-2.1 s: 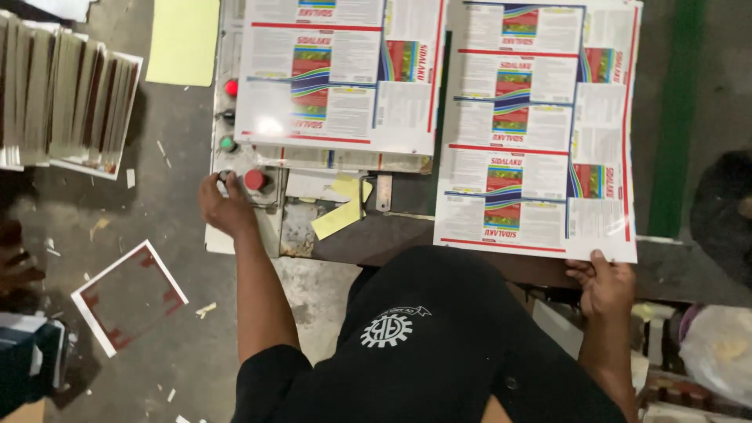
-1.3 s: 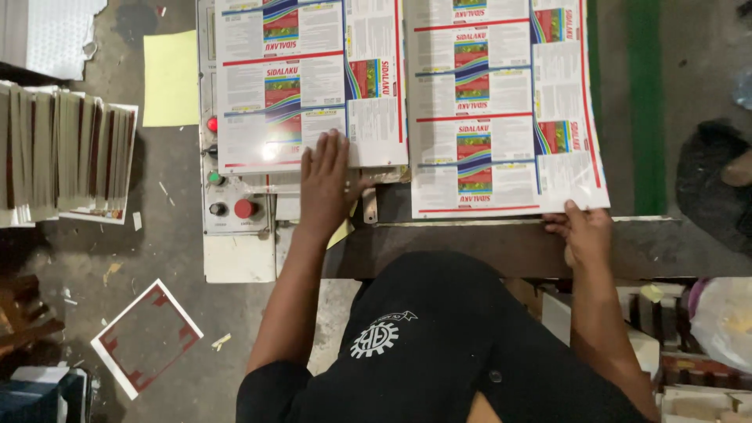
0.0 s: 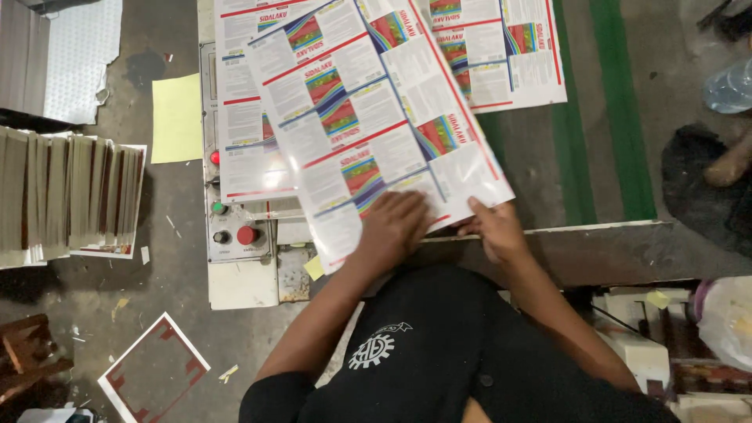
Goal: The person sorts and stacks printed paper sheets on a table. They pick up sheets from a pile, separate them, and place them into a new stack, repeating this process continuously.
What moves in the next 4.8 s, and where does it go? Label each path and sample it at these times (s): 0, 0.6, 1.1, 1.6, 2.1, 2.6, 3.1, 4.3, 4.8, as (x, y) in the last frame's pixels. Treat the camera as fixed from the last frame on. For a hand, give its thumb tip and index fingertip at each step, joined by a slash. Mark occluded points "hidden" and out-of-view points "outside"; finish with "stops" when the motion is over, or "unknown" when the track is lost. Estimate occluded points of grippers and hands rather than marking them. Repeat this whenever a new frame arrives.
printed label sheet: (370, 120) (494, 122) (491, 129) (479, 92) (469, 54) (469, 54) (469, 54) hidden hidden
printed label sheet: (253, 100) (253, 100) (301, 82) (301, 85) (330, 119) (344, 124) (429, 123) (480, 96) (487, 51)
printed label sheet: hidden hidden hidden hidden (231, 109) (231, 109) (231, 109) (304, 94) (334, 113)
left hand: (428, 220)/(424, 206) (365, 198)/(339, 161) (350, 184)/(342, 169) (334, 170)/(329, 171) (418, 216)/(418, 204) (443, 239)/(443, 217) (375, 190)/(371, 173) (342, 189)/(341, 181) (393, 213)/(390, 200)
right hand: (471, 202)/(465, 197) (576, 220)/(575, 212) (569, 230)/(565, 222) (554, 205)/(554, 197) (483, 210)/(477, 196) (464, 212)/(458, 196) (546, 209)/(544, 199) (569, 193)/(566, 187) (493, 215)/(489, 201)

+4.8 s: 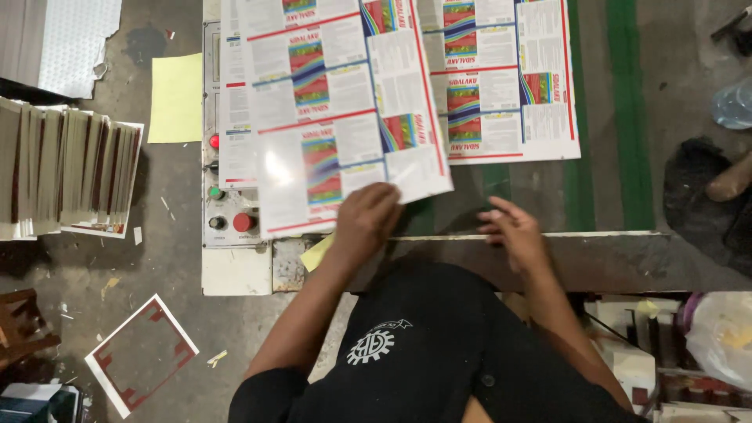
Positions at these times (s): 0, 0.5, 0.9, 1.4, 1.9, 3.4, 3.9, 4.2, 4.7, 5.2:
printed label sheet: (343, 100) (413, 113) (493, 118) (509, 134) (497, 113) (555, 26) (555, 26) hidden hidden hidden
printed label sheet: (235, 94) (235, 94) (235, 94) (235, 94) (319, 66) (474, 113) (511, 131) (511, 131) (504, 99) (524, 47)
printed label sheet: hidden hidden hidden hidden hidden (307, 65) (307, 65) (315, 66) (320, 77) (349, 99)
left hand: (397, 207)/(395, 193) (410, 206)/(405, 188) (367, 193)/(338, 154) (350, 179)/(342, 161) (342, 164)/(340, 158) (353, 178)/(341, 156) (350, 178)/(336, 151) (335, 160)/(335, 155) (354, 183)/(354, 178) (407, 206)/(404, 199)
right hand: (495, 215)/(492, 200) (499, 206)/(496, 194) (557, 224)/(557, 215) (570, 241)/(569, 233) (550, 218)/(549, 211) (555, 216)/(551, 211) (577, 241)/(572, 238) (569, 244)/(563, 240) (550, 209)/(546, 205) (494, 219)/(490, 203)

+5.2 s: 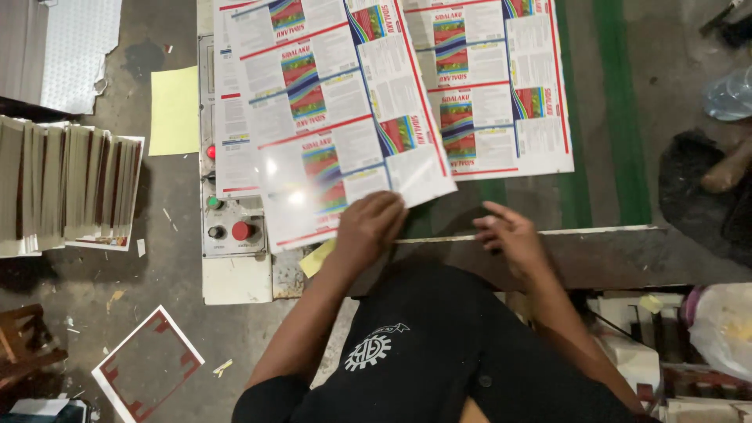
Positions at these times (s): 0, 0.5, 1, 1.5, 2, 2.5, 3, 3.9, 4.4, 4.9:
printed label sheet: (338, 108) (386, 130) (490, 125) (506, 138) (500, 117) (442, 1) stops
printed label sheet: (233, 106) (233, 106) (233, 106) (310, 78) (318, 82) (312, 84) (395, 129) (496, 138) (485, 144) (474, 102)
printed label sheet: hidden hidden hidden hidden hidden hidden (276, 87) (276, 87) (262, 91) (245, 91)
left hand: (402, 211)/(399, 204) (413, 213)/(410, 202) (363, 195)/(333, 158) (337, 178)/(335, 167) (348, 184)/(346, 179) (354, 193)/(353, 183) (445, 227)/(445, 211) (372, 191)/(344, 153) (327, 168)/(328, 163) (328, 182)/(325, 176)
right hand: (491, 220)/(487, 205) (495, 213)/(486, 211) (573, 227)/(567, 224) (575, 245)/(570, 242) (556, 230)/(551, 225) (543, 205)/(545, 192) (451, 214)/(444, 203) (572, 224)/(567, 217) (569, 237)/(563, 233) (550, 189)/(545, 188)

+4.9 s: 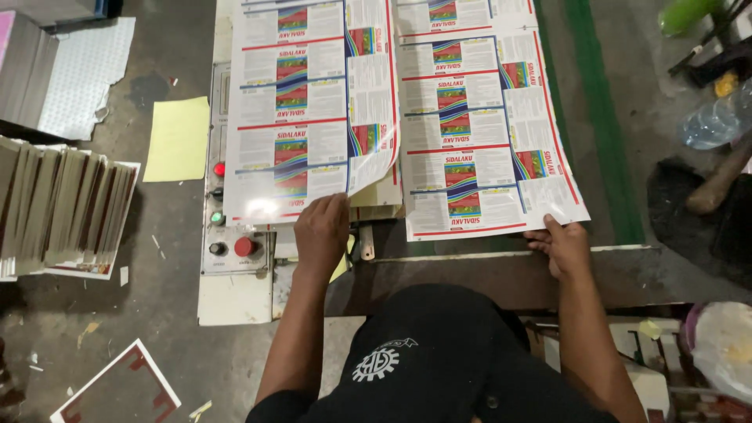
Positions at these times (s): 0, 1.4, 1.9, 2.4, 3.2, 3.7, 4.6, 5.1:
printed label sheet: (488, 132) (487, 33) (487, 33) (487, 33) hidden hidden hidden hidden
printed label sheet: (315, 103) (496, 154) (519, 167) (505, 151) (525, 81) (525, 81) (525, 81) hidden
printed label sheet: hidden (317, 93) (322, 88) (332, 106) (386, 139) (462, 139) (520, 165) (513, 146)
printed label sheet: hidden hidden hidden hidden (266, 107) (266, 107) (330, 97) (338, 102)
left hand: (346, 203)/(343, 198) (356, 210)/(329, 171) (333, 178)/(334, 173) (348, 202)/(349, 193) (442, 244)/(442, 230) (376, 206)/(370, 187) (342, 188)/(341, 174) (351, 196)/(350, 192)
right hand: (548, 218)/(543, 217) (572, 249)/(568, 243) (586, 266)/(583, 257) (560, 250)/(556, 245) (469, 244)/(462, 228) (530, 238)/(525, 235) (572, 269)/(566, 264) (550, 255)/(545, 250)

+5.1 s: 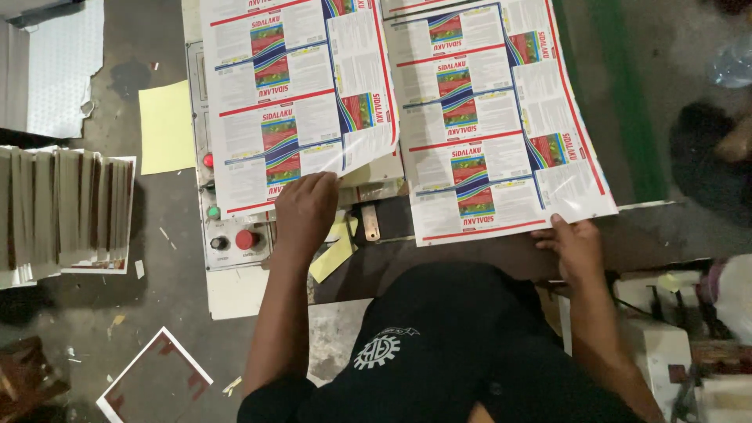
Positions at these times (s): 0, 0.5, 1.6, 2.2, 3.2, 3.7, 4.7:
printed label sheet: (493, 118) (478, 1) (478, 1) (478, 1) hidden hidden hidden
printed label sheet: (301, 85) (307, 101) (490, 125) (504, 129) (490, 60) stops
printed label sheet: hidden hidden (296, 78) (297, 77) (309, 100) (371, 123) (504, 134)
left hand: (335, 182)/(333, 178) (356, 193)/(353, 186) (347, 191)/(326, 158) (324, 166)/(323, 166) (358, 197)/(357, 186) (427, 220)/(424, 205) (331, 179)/(328, 169)
right hand: (553, 218)/(548, 213) (529, 202)/(531, 189) (569, 214)/(569, 203) (574, 229)/(576, 216) (528, 201)/(531, 189) (476, 206)/(468, 200) (581, 231)/(578, 227)

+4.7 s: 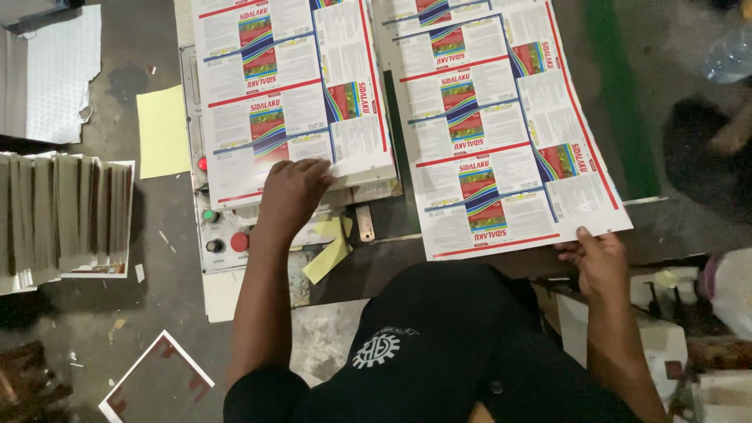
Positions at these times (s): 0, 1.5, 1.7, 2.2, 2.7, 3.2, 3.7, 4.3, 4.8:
printed label sheet: (503, 132) (497, 44) (497, 44) (497, 44) (497, 44) hidden hidden hidden hidden
printed label sheet: (294, 80) (353, 129) (373, 132) (480, 124) (513, 134) (506, 129) (496, 76) stops
printed label sheet: hidden (230, 110) (230, 110) (230, 110) (230, 110) (299, 87) (302, 90) (376, 126) (485, 121)
left hand: (329, 180)/(325, 170) (434, 228)/(431, 215) (430, 225)/(427, 208) (356, 194)/(332, 161) (336, 181)/(332, 173) (323, 172)/(320, 170) (340, 191)/(339, 182) (445, 229)/(440, 212) (358, 191)/(337, 157)
right hand: (581, 229)/(579, 224) (461, 217)/(454, 203) (479, 205)/(471, 203) (572, 210)/(567, 203) (587, 227)/(581, 222) (571, 227)/(566, 222) (554, 198)/(553, 189) (477, 208)/(469, 207) (572, 213)/(566, 209)

